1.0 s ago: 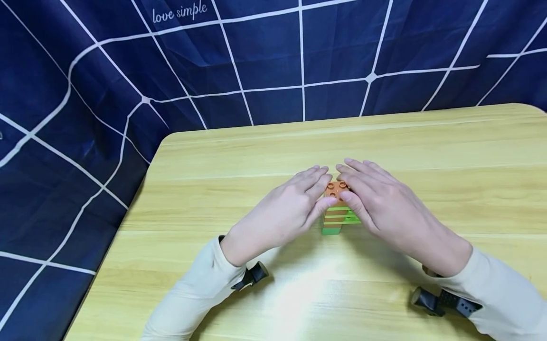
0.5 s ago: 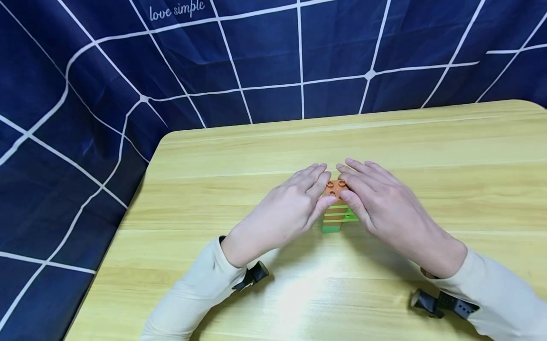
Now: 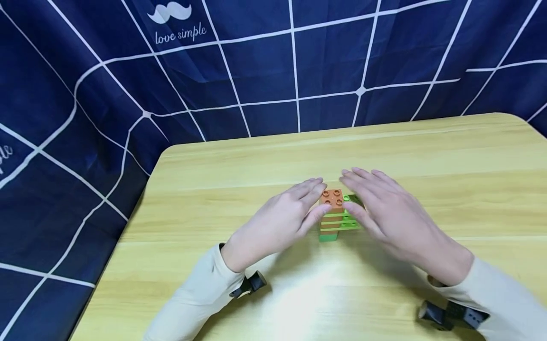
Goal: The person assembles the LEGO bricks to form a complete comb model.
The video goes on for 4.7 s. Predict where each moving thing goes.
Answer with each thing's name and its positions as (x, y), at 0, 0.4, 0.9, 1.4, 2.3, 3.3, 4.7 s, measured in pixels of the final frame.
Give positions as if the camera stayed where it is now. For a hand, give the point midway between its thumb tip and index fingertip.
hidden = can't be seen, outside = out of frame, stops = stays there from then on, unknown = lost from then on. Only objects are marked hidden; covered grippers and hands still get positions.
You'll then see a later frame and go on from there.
lime green flat LEGO plate: hidden (454, 271) (449, 265) (442, 241) (347, 193) (339, 196) (337, 194)
right hand: (353, 190) (427, 214) (452, 262) (438, 235) (352, 190) (344, 198) (344, 190)

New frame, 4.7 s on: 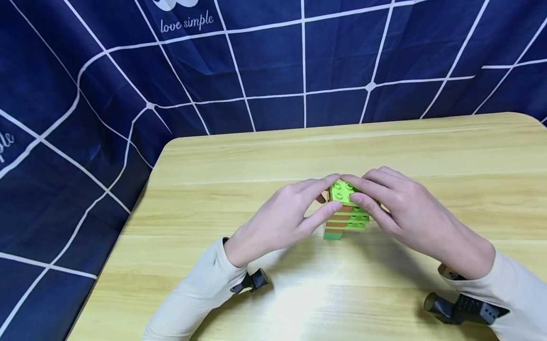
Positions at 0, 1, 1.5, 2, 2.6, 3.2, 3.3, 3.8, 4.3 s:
orange and green brick stack (comb model): (340, 216) (338, 216) (339, 216) (339, 216) (341, 214) (337, 204) (337, 206) (336, 214) (339, 220)
lime green flat LEGO plate: (350, 192) (347, 192) (346, 192) (346, 193) (348, 190) (345, 168) (342, 168) (340, 172) (342, 180)
left hand: (349, 192) (346, 184) (346, 186) (346, 189) (347, 189) (339, 167) (337, 167) (341, 176) (342, 201)
right hand: (356, 188) (354, 189) (353, 190) (352, 188) (353, 185) (352, 196) (355, 197) (354, 201) (354, 207)

